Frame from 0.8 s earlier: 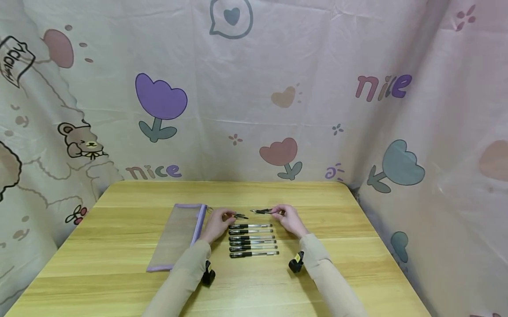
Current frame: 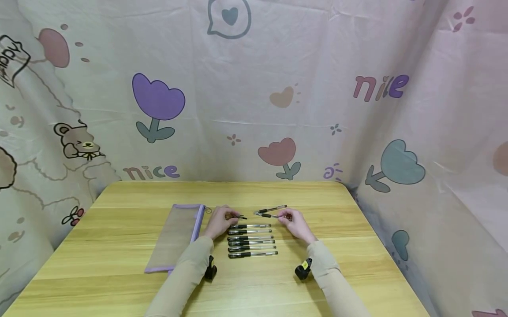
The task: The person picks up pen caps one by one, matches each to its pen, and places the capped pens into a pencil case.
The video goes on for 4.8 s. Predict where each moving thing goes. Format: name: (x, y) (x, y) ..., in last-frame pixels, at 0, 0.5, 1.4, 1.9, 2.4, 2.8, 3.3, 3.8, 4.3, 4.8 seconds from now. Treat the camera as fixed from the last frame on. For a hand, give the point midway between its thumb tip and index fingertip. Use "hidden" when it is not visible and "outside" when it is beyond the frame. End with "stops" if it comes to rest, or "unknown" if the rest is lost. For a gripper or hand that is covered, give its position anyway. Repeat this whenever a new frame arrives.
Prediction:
black gel pen with clear barrel: (271, 217) (272, 217) (272, 217) (270, 216) (266, 213) (263, 213) (262, 213) (260, 213) (259, 214) (256, 215)
right hand: (273, 220) (273, 221) (273, 221) (272, 220) (266, 216) (262, 216) (261, 215) (259, 216) (257, 217) (255, 217)

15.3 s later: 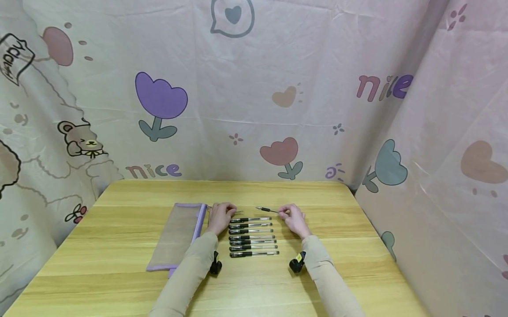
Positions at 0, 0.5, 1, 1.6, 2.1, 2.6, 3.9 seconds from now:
black gel pen with clear barrel: (273, 211) (269, 211) (266, 211) (265, 210) stops
right hand: (274, 215) (270, 215) (267, 214) stops

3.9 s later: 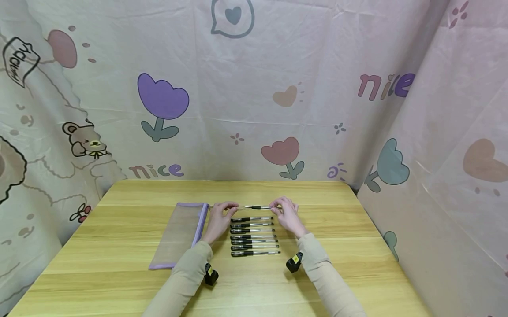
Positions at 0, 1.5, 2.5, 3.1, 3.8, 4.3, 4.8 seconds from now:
black gel pen with clear barrel: (264, 208) (256, 210) (256, 210) (255, 209) (253, 209) stops

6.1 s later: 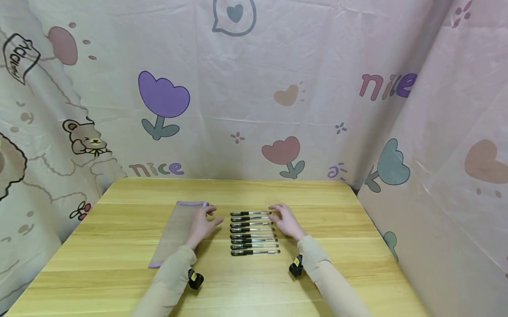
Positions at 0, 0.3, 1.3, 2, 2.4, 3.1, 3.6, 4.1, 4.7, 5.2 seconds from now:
left hand: (213, 215) (203, 222) (188, 252) (186, 256) (186, 256) (190, 252) stops
right hand: (264, 214) (265, 218) (268, 229) (267, 233) (266, 238) (264, 257) stops

